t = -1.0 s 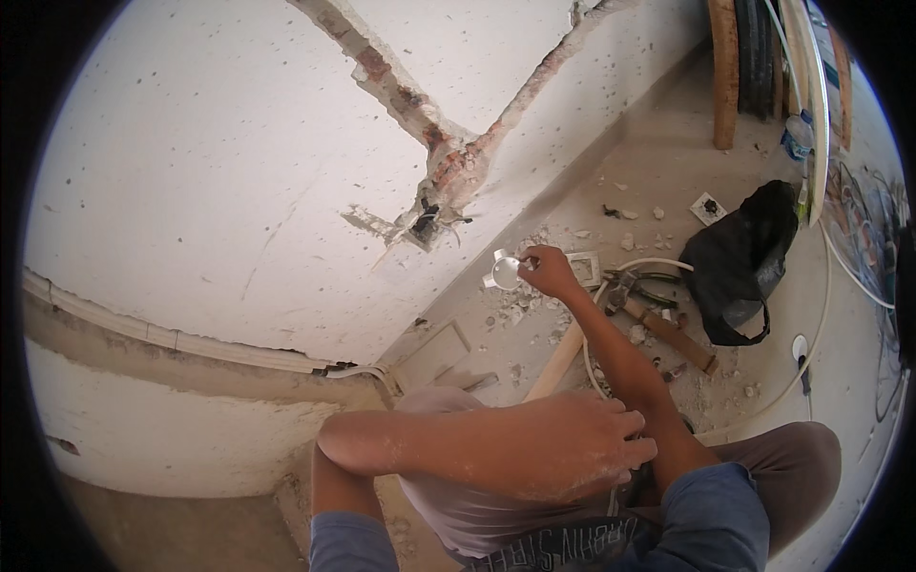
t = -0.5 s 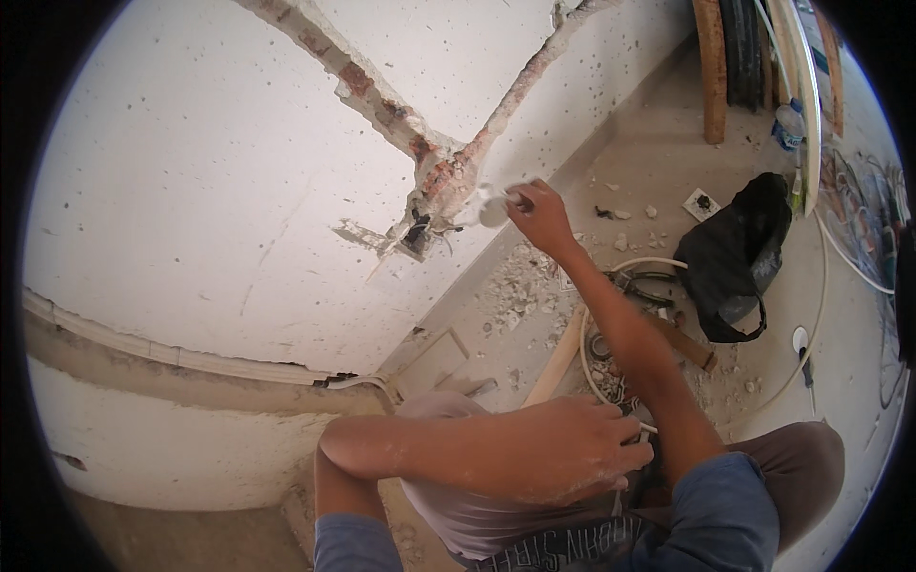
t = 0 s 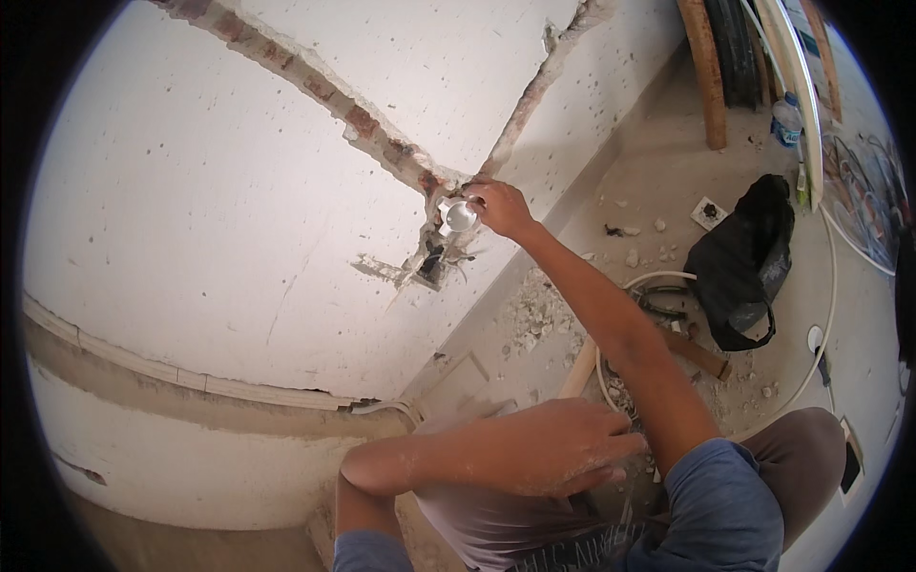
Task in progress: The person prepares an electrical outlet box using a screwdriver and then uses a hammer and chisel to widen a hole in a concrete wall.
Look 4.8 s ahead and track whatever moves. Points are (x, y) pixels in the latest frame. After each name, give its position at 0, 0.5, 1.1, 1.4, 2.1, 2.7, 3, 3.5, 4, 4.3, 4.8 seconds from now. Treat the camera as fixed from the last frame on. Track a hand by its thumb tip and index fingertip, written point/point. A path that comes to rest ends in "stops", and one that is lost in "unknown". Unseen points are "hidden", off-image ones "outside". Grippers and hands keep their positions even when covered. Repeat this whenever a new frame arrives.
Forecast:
left hand: (617, 478)/(630, 450) (619, 480)/(629, 454) (620, 476)/(633, 450) (623, 474)/(635, 448) (626, 475)/(639, 449) (627, 477)/(638, 450) (627, 477)/(625, 455) (623, 480)/(614, 460) (623, 481)/(615, 461) (619, 481)/(615, 462) (616, 470)/(617, 452)

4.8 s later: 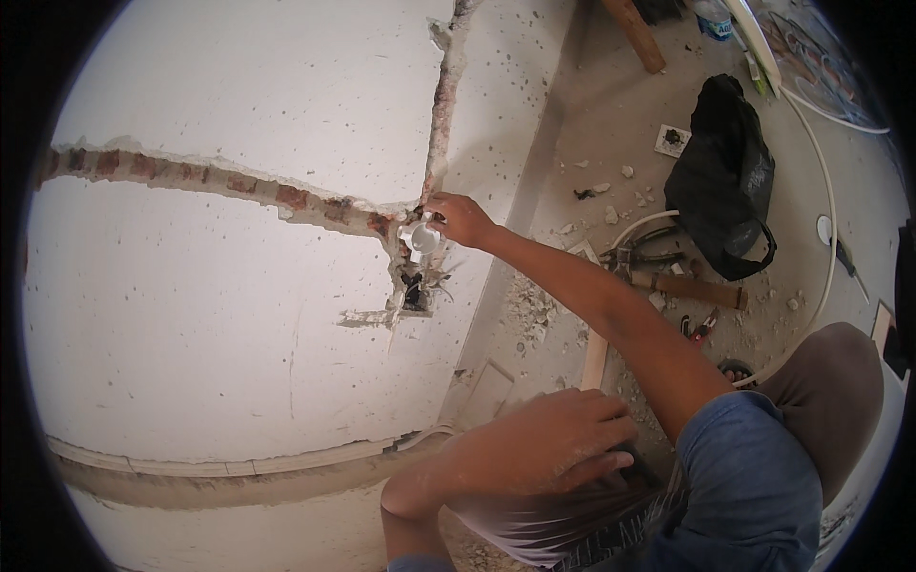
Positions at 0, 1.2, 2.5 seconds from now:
white round junction box: (421, 239) (425, 236) (586, 348)
left hand: (624, 460)/(624, 438) (616, 458)/(628, 439) (634, 505)/(637, 486)
right hand: (432, 227)/(428, 210) (432, 224)/(428, 210) (584, 342)/(585, 329)

